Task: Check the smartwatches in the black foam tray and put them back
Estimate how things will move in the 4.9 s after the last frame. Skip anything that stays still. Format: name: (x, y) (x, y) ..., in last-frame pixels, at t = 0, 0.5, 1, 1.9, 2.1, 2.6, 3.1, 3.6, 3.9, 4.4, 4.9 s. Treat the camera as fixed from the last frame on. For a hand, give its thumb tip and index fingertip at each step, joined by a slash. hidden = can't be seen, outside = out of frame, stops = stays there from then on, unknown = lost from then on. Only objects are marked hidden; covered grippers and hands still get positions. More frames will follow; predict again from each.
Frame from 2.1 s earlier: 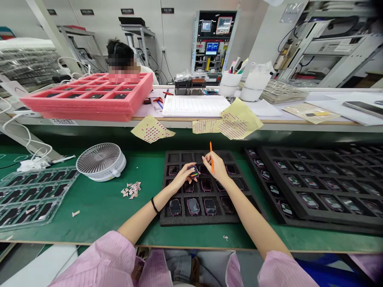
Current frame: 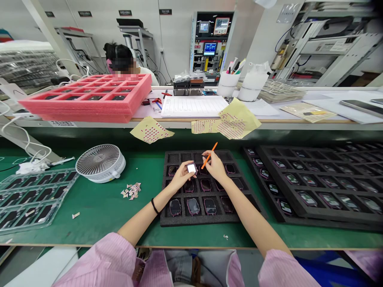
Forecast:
left hand: (196, 172)/(194, 162) (192, 166)/(193, 168) (193, 168)/(193, 163) (194, 169)/(193, 163) (191, 166)/(194, 165) (194, 170)/(192, 161) (195, 169)/(193, 165) (196, 170)/(192, 164) (192, 165)/(192, 165) (194, 172)/(191, 157) (193, 169)/(189, 163)

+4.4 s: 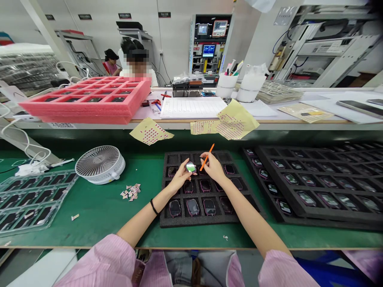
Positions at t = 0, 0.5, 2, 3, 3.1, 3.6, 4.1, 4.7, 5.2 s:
orange stick tool: (207, 157) (210, 159) (210, 159) (258, 179) (280, 192) (264, 193) (188, 170) (144, 173) (143, 173)
purple smartwatch: (191, 167) (184, 168) (187, 168) (220, 192) (233, 198) (244, 203) (247, 204) stops
left hand: (194, 172)/(190, 158) (192, 170)/(188, 164) (195, 174)/(188, 159) (220, 203)/(229, 187) (235, 209)/(242, 192) (247, 217)/(252, 215) (180, 177)/(183, 164) (150, 171)/(154, 167) (170, 176)/(179, 166)
right hand: (202, 160)/(201, 157) (206, 153)/(199, 154) (206, 153)/(200, 162) (256, 170)/(240, 173) (279, 180)/(257, 180) (261, 182)/(246, 183) (177, 171)/(171, 169) (181, 168)/(181, 169) (199, 197)/(195, 196)

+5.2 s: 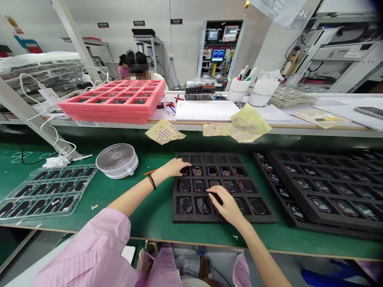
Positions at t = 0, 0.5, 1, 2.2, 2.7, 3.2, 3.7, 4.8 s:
stack of purple smartwatches: (184, 171) (183, 169) (199, 169) (218, 182) (216, 188) (215, 188) (212, 191) (225, 186)
left hand: (181, 174)/(190, 165) (181, 175)/(188, 169) (197, 174)/(200, 166) (219, 177)/(224, 175) (216, 176)/(220, 180) (215, 179)/(219, 182) (209, 180)/(214, 183) (223, 180)/(227, 184)
right hand: (211, 195)/(207, 193) (211, 210)/(204, 207) (211, 210)/(203, 205) (228, 192)/(224, 185) (228, 189)/(222, 182) (219, 188)/(215, 179) (220, 191)/(213, 182) (225, 191)/(225, 180)

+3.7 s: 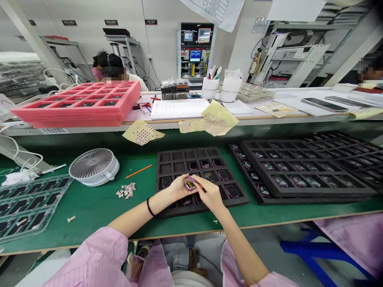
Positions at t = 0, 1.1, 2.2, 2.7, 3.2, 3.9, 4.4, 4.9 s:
stack of purple smartwatches: (191, 184) (200, 178) (196, 163) (207, 162) (209, 160) (168, 187) (169, 188) (172, 188)
left hand: (189, 175)/(192, 177) (198, 172)/(202, 175) (192, 168)/(198, 165) (204, 165)/(211, 162) (208, 166)/(213, 158) (169, 193)/(173, 177) (133, 191)/(135, 191) (133, 192)/(136, 193)
right hand: (197, 183)/(190, 176) (201, 182)/(199, 172) (206, 184)/(203, 176) (207, 183)/(204, 176) (213, 177)/(212, 171) (167, 180)/(165, 174) (170, 180)/(167, 178) (172, 180)/(168, 178)

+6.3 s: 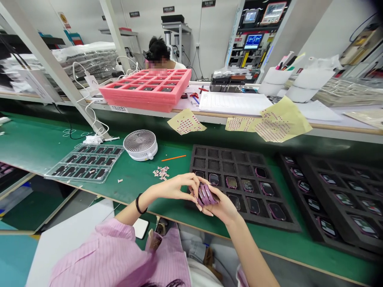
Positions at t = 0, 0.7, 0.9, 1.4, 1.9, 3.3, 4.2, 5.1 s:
stack of purple smartwatches: (206, 195) (201, 198) (201, 196) (205, 189) (205, 196) (198, 214) (195, 211) (206, 188)
left hand: (198, 203)/(197, 199) (166, 168)/(167, 167) (167, 169)/(167, 169) (187, 184)/(190, 183) (194, 197)/(199, 198) (189, 218)/(185, 209) (180, 183)/(175, 182) (195, 179)/(195, 170)
right hand: (206, 185)/(194, 176) (201, 188)/(195, 176) (202, 187)/(195, 177) (206, 179)/(193, 173) (204, 183)/(190, 176) (194, 203)/(186, 193) (194, 200)/(182, 191) (209, 183)/(212, 165)

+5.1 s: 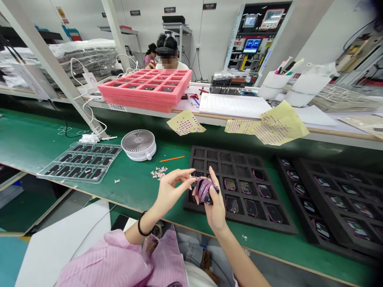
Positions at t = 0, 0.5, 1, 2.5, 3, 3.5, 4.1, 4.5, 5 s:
stack of purple smartwatches: (205, 191) (210, 191) (216, 188) (211, 189) (209, 189) (209, 189) (205, 196) (203, 201) (203, 205)
small white sticker tab: hidden hidden hidden hidden (180, 175) (180, 174) (205, 191) (204, 196) (203, 201)
left hand: (194, 181)/(195, 172) (204, 185)/(208, 178) (205, 193)/(213, 181) (167, 171)/(168, 168) (175, 175)/(176, 175) (180, 176)/(180, 175) (203, 192)/(205, 194) (204, 195)/(208, 199) (201, 201)/(205, 202)
right hand: (209, 185)/(211, 167) (211, 187)/(218, 169) (215, 187)/(229, 169) (214, 184)/(220, 170) (214, 181)/(213, 170) (213, 181)/(213, 170) (206, 182)/(195, 191) (203, 186)/(193, 197) (201, 189)/(192, 199)

